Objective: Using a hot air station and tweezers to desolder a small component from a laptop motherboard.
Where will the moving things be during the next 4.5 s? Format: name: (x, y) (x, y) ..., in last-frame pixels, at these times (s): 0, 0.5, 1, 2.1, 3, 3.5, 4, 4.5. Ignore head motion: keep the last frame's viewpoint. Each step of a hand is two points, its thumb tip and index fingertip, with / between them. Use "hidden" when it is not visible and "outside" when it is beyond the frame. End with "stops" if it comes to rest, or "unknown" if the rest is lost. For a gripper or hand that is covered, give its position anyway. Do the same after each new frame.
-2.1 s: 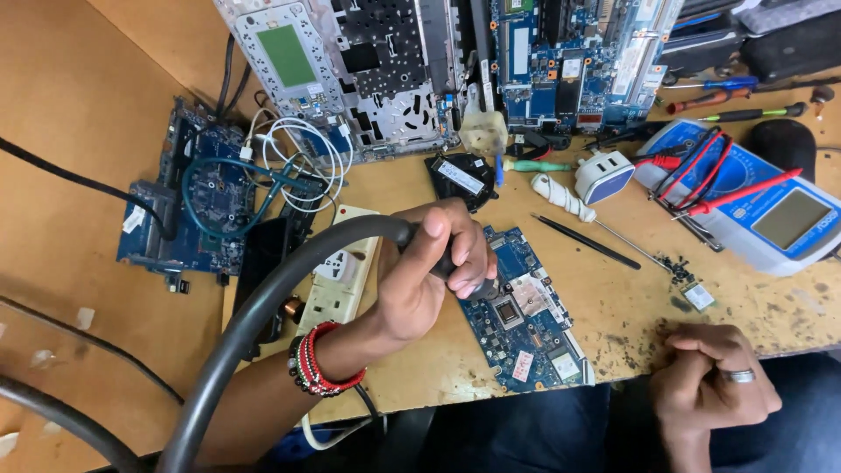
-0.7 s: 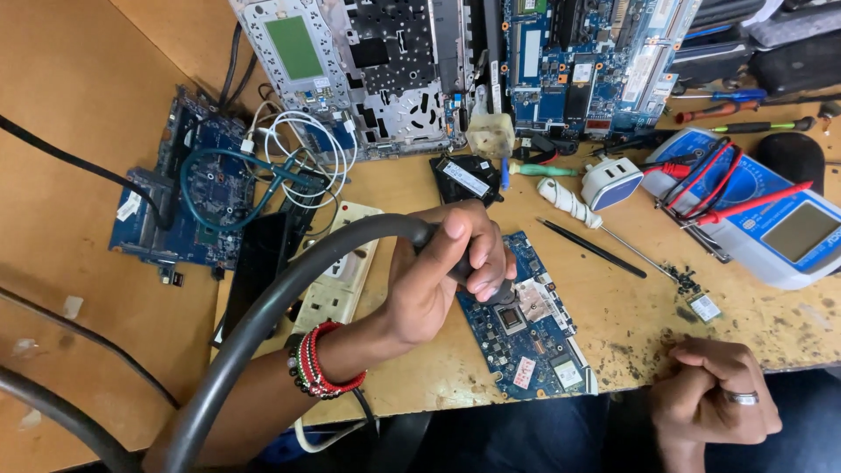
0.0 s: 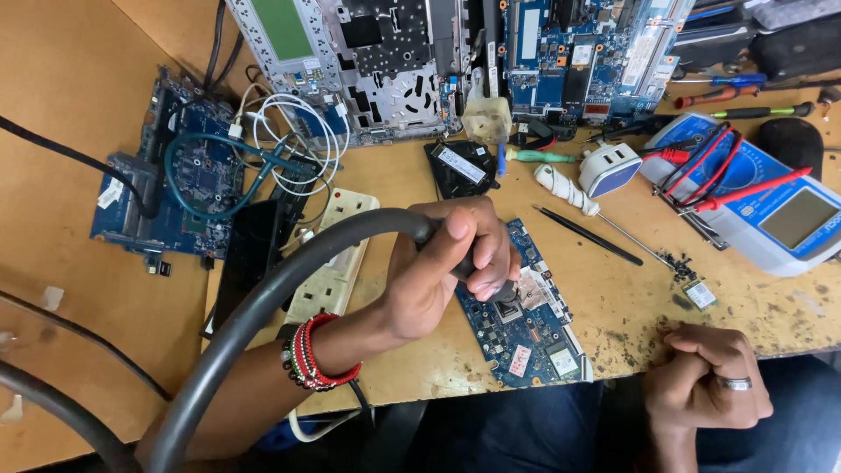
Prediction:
right hand: (707, 338)/(670, 339) (712, 328)/(670, 341) (718, 329)/(672, 341) (713, 332)/(670, 341) (713, 316)/(695, 302) (659, 249)/(658, 241) (664, 259)/(666, 252) (691, 268)/(689, 259)

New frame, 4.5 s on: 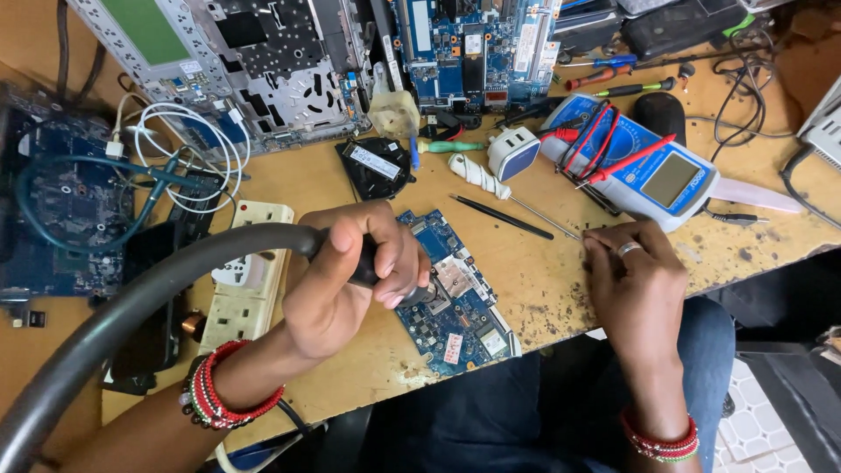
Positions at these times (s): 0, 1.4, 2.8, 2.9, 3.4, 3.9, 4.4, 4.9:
small wireless card with white label: hidden (609, 260) (588, 235) stops
left hand: (349, 231)/(384, 279) (345, 233)/(381, 279) (344, 236)/(380, 283) (344, 235)/(378, 282) (347, 225)/(373, 275) (351, 218)/(377, 267) stops
right hand: (595, 239)/(592, 230) (614, 265)/(619, 245) (584, 231)/(590, 220) (595, 231)/(596, 222) (617, 242)/(607, 233) (630, 251)/(609, 246) (634, 262)/(609, 257) (633, 258)/(607, 258)

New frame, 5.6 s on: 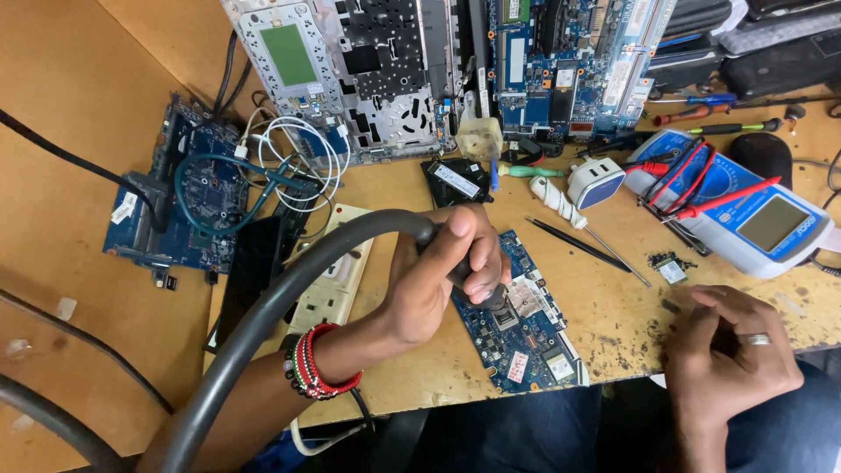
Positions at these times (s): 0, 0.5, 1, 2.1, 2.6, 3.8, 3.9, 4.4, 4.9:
black hot air wand with hose: (460, 268) (462, 266) (464, 270) (466, 272) (459, 273) (467, 273) (465, 273) (466, 271) (443, 265)

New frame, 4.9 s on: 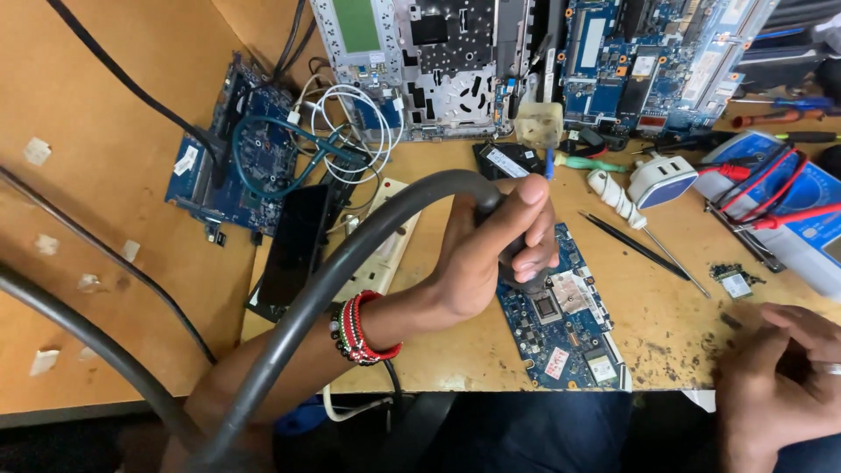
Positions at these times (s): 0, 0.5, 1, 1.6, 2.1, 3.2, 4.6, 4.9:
black hot air wand with hose: (510, 244) (512, 242) (512, 244) (511, 242) (510, 247) (512, 256) (518, 263) (519, 268)
left hand: (538, 192)/(531, 247) (532, 188)/(529, 242) (531, 191)/(529, 242) (527, 189)/(526, 242) (531, 189)/(523, 248) (533, 203)/(529, 259) (542, 214)/(533, 268) (545, 220)/(537, 272)

